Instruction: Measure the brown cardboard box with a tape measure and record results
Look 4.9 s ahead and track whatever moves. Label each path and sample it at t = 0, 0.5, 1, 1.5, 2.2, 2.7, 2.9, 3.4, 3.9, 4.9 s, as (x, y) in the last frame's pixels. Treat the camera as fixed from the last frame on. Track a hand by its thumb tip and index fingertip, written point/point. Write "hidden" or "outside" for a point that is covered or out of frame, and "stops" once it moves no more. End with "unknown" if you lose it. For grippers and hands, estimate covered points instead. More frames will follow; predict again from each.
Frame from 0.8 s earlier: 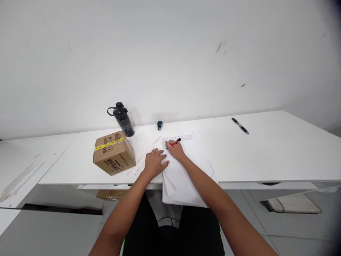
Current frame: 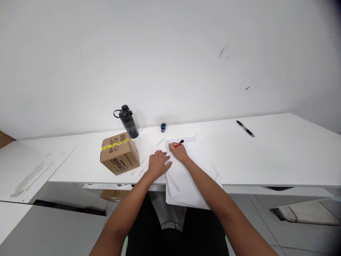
left hand: (171, 162)/(171, 158) (171, 162)/(171, 158) (171, 162)/(171, 158) (171, 162)/(171, 158) (169, 161)/(169, 158) (168, 160)/(169, 158) (168, 160)/(169, 158) (167, 159)/(168, 158) (163, 161)/(166, 154) (153, 152)/(153, 150)
right hand: (170, 145)/(174, 151) (170, 145)/(174, 151) (171, 145)/(175, 151) (171, 145)/(176, 151) (173, 139)/(174, 147) (173, 140)/(174, 143) (173, 141)/(174, 142) (180, 141)/(177, 135) (180, 140)/(179, 133) (173, 143)/(180, 131)

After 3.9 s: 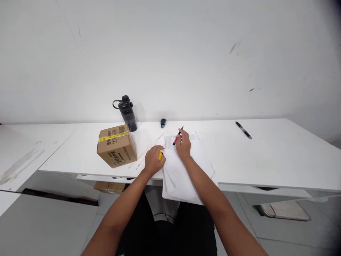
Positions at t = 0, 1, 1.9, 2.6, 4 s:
yellow tape measure: (160, 156) (158, 158) (156, 161) (151, 171) (148, 170)
red and black pen: (177, 137) (173, 136) (174, 148) stops
left hand: (162, 156)/(165, 149) (152, 147)/(152, 144) (158, 160)/(155, 150) (148, 164)/(144, 157) (145, 166)/(141, 161)
right hand: (180, 136)/(179, 129) (172, 139)/(180, 127) (163, 171)/(166, 160) (150, 171)/(150, 164) (150, 174)/(150, 167)

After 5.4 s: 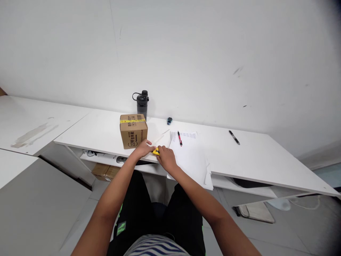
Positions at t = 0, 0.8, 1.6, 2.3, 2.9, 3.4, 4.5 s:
yellow tape measure: (157, 151) (156, 151) (151, 117) (146, 116) (136, 143) (132, 134) (143, 128)
small brown cardboard box with yellow tape: (133, 131) (133, 131) (133, 131) (133, 131) (133, 131) (133, 131) (123, 137)
left hand: (156, 147)/(152, 145) (152, 146)/(150, 139) (120, 121)/(114, 120) (120, 119)/(117, 123) (134, 111)/(130, 110) (133, 114)/(130, 117) (113, 140)/(107, 127)
right hand: (158, 155)/(158, 150) (157, 155)/(158, 150) (154, 120)/(149, 109) (151, 119)/(147, 108) (131, 142)/(134, 132) (128, 136)/(132, 125) (139, 128)/(148, 122)

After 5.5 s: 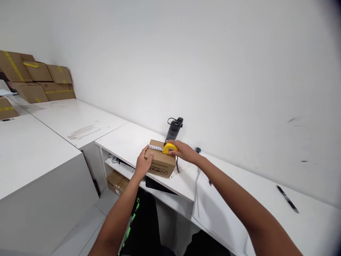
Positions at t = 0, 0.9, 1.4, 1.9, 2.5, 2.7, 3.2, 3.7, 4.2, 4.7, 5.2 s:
yellow tape measure: (170, 149) (186, 153) (157, 143) (176, 159) (196, 185) (199, 192) stops
red and black pen: (210, 183) (210, 183) (210, 183) (210, 183) (210, 183) (211, 168) (203, 167) (214, 173) (215, 173) (218, 168) (209, 170)
small brown cardboard box with yellow tape: (160, 159) (161, 157) (160, 161) (161, 153) (162, 150) stops
left hand: (151, 153)/(148, 145) (151, 152)/(149, 144) (152, 152)/(148, 144) (153, 147)/(146, 142) (204, 181)/(194, 172) (211, 193)/(200, 172) (212, 195)/(198, 174) (210, 193)/(197, 174) stops
right hand: (170, 151)/(166, 142) (187, 156)/(183, 145) (157, 148)/(157, 137) (174, 165)/(179, 154) (215, 180)/(210, 169) (213, 163)/(215, 158) (210, 166)/(208, 167) (211, 166)/(210, 173) (214, 166)/(210, 166) (222, 168)/(220, 162) (216, 168)/(215, 165)

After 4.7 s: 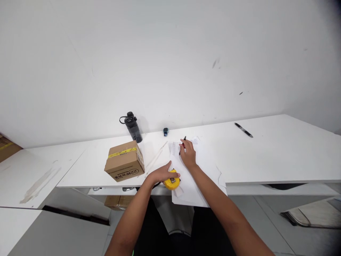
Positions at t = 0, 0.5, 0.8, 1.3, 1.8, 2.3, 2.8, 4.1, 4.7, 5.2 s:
red and black pen: (183, 144) (178, 151) (182, 152) (181, 151) (182, 151) (182, 150) (183, 151) (184, 149) (182, 146) (182, 145)
right hand: (182, 145)/(179, 140) (178, 147)/(178, 145) (175, 148)/(173, 152) (173, 149)/(178, 156) (174, 149)/(178, 156) (175, 149)/(178, 156) (176, 149)/(178, 156) (180, 146)/(180, 145) (182, 146)/(184, 139) (181, 145)/(189, 138)

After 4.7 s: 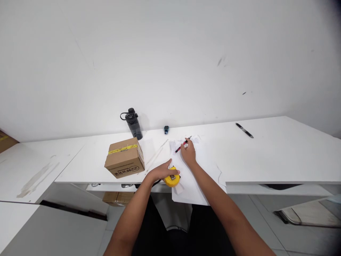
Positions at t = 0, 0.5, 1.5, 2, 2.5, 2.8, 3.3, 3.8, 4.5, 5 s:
yellow tape measure: (172, 178) (172, 177) (161, 187) (137, 177) (146, 142) (141, 144) (145, 164) (132, 170) (146, 160) (119, 146)
small brown cardboard box with yellow tape: (124, 158) (124, 158) (124, 158) (124, 158) (124, 158) (124, 158) (124, 158) (124, 158) (125, 162) (116, 164)
left hand: (178, 173)/(170, 159) (178, 173)/(170, 160) (160, 179)/(158, 173) (125, 179)/(130, 170) (97, 156)/(96, 154) (112, 156)/(110, 159) (113, 143)/(114, 140) (130, 142)/(130, 142) (135, 159)/(132, 148) (103, 171)/(102, 158)
right hand: (183, 144)/(185, 138) (182, 144)/(190, 136) (183, 153)/(188, 149) (131, 192)/(132, 171) (147, 149)/(147, 141) (141, 151)/(142, 141) (138, 172)/(143, 161) (123, 178)/(131, 157) (142, 167)/(149, 152) (115, 154)/(119, 141)

